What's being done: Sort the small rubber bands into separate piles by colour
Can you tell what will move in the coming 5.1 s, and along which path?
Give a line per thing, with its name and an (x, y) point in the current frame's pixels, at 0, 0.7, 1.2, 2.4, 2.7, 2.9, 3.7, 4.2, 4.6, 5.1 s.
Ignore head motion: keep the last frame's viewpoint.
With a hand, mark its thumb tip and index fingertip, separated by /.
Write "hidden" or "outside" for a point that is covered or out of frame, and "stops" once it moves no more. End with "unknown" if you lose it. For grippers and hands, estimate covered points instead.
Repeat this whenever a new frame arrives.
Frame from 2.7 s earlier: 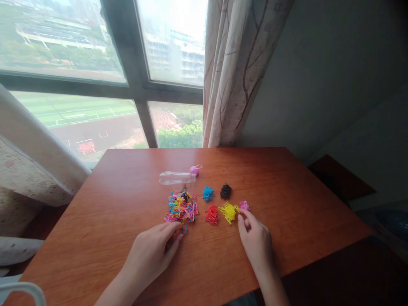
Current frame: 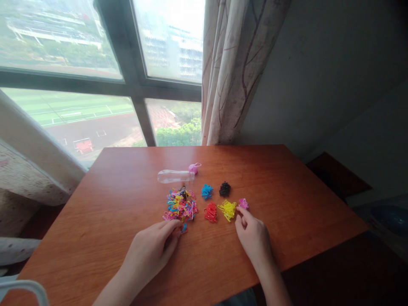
blue rubber band: (185, 228) (185, 228) (185, 228) (197, 236) (198, 240) (198, 239) (209, 195) (207, 195) hidden hidden
red rubber band: (181, 229) (181, 229) (183, 226) (189, 226) (206, 210) (210, 208) hidden hidden hidden hidden
left hand: (176, 232)/(181, 230) (176, 235)/(179, 234) (178, 232)/(182, 229) (183, 229)/(185, 231) (202, 211)/(202, 214) (207, 209)/(205, 213) (179, 237)/(185, 240) (178, 237)/(184, 240) (166, 223)/(167, 221) (163, 223)/(165, 223)
right hand: (240, 217)/(235, 210) (235, 222)/(228, 217) (200, 234)/(191, 230) (204, 240)/(200, 244) (206, 242)/(202, 247) (207, 242)/(202, 247) (214, 197)/(212, 199) (212, 196)/(210, 197) (202, 219)/(199, 225) (199, 234)/(194, 238)

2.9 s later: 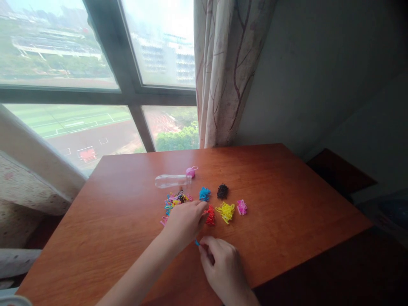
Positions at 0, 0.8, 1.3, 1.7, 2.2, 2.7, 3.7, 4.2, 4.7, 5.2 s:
blue rubber band: (197, 243) (208, 198) (206, 198) hidden hidden hidden hidden hidden hidden hidden
black rubber band: hidden hidden hidden (175, 230) (175, 230) (181, 235) (226, 192) hidden hidden hidden
left hand: (205, 213)/(204, 216) (178, 242)/(184, 245) (177, 242)/(184, 245) (164, 228)/(166, 227) (162, 228)/(164, 228) (173, 234)/(172, 237) (173, 232)/(173, 236) (172, 232)/(173, 236) (171, 234)/(173, 236) (168, 233)/(172, 233)
right hand: (206, 246)/(202, 251) (212, 200)/(211, 202) (210, 199)/(209, 200) (201, 223)/(197, 229) (198, 238)/(194, 242) (183, 244)/(185, 237) (232, 193)/(230, 195) (227, 200)/(223, 200) (199, 240)/(192, 244) (199, 241)/(192, 243)

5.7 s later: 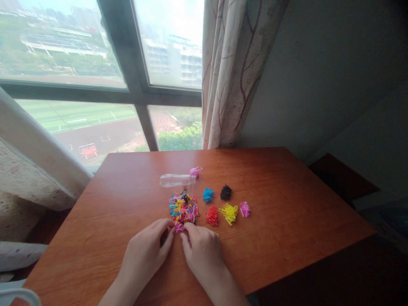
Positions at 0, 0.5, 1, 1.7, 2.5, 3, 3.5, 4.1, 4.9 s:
small bunch of pink rubber bands: (179, 227) (184, 230) (184, 232) (184, 234) (184, 234) (182, 227) (188, 225) (188, 222) (185, 225)
left hand: (172, 230)/(174, 231) (172, 230)/(174, 230) (173, 227)/(180, 218) (169, 226)/(173, 223) (168, 227)/(172, 224) (172, 230)/(175, 229) (176, 230)/(178, 230) (175, 230)/(179, 230) (176, 232)/(183, 229)
right hand: (187, 235)/(184, 234) (193, 232)/(190, 237) (192, 236)/(190, 241) (193, 234)/(190, 240) (193, 234)/(190, 237) (191, 225)/(193, 229) (195, 225)/(193, 229) (196, 223)/(193, 226) (193, 223)/(190, 227)

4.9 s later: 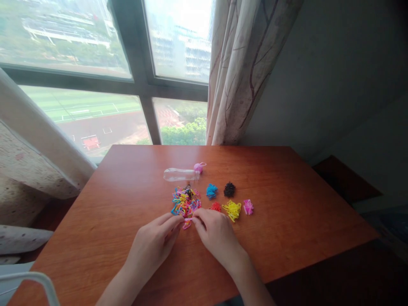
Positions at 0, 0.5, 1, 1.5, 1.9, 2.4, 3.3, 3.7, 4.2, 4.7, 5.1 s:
small bunch of pink rubber bands: (188, 219) (189, 219) (211, 212) (249, 210) (249, 209) hidden hidden hidden hidden hidden hidden
red rubber band: (183, 220) (183, 219) (180, 218) (182, 219) (183, 219) (196, 206) (209, 207) hidden hidden hidden hidden
left hand: (179, 226)/(186, 223) (178, 225)/(184, 222) (177, 222)/(181, 221) (179, 224)/(182, 223) (178, 224)/(182, 223) (191, 211)/(194, 212) (201, 208)/(204, 209) (178, 221)/(181, 221) (175, 228)/(181, 225) (176, 228)/(182, 226) (178, 228)/(184, 228)
right hand: (196, 218)/(193, 221) (196, 218)/(194, 222) (217, 214)/(214, 218) (254, 213)/(253, 215) (254, 214)/(252, 214) (217, 228)/(211, 229) (208, 236)/(202, 239) (206, 236)/(200, 237) (195, 230)/(192, 230) stops

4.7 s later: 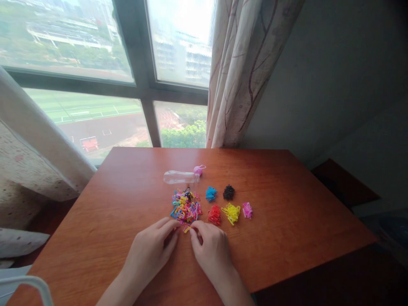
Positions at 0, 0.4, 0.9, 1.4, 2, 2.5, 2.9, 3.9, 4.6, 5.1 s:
yellow rubber band: (187, 229) (186, 230) (188, 231) (187, 231) (187, 228) (186, 230) (179, 226) (176, 226) (178, 226) (181, 225)
pink rubber band: hidden hidden hidden hidden (186, 232) (187, 231) (186, 231) (242, 217) (250, 211) hidden
right hand: (195, 231)/(192, 233) (195, 232)/(191, 234) (195, 231)/(190, 230) (193, 232)/(188, 232) (194, 230)/(190, 231) (194, 230)/(189, 231) (194, 232)/(189, 231) (244, 221)/(242, 222) (255, 213)/(254, 214) (221, 227)/(214, 225)

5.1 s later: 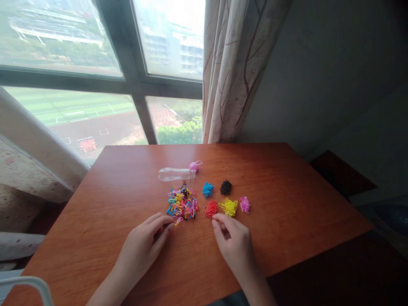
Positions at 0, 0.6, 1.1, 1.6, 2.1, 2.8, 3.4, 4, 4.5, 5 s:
yellow rubber band: (177, 223) (181, 230) (181, 228) (178, 227) (180, 223) (227, 201) hidden hidden hidden hidden
pinkish-red rubber band: hidden (182, 231) (182, 229) (183, 226) (185, 223) (185, 223) (186, 223) (186, 223) (212, 216) (211, 216)
left hand: (170, 227)/(175, 227) (173, 231)/(181, 233) (171, 231)/(180, 234) (169, 229)/(177, 230) (173, 227)/(179, 228) (226, 203)/(230, 204) (182, 209)/(186, 207) (169, 220)/(171, 220) stops
right hand: (217, 222)/(211, 221) (190, 231)/(188, 236) (190, 231)/(185, 229) (192, 227)/(188, 231) (190, 230)/(186, 229) (193, 236)/(186, 230) (193, 229)/(187, 227) (194, 227)/(190, 231) (219, 217)/(213, 217) (219, 218)/(213, 218)

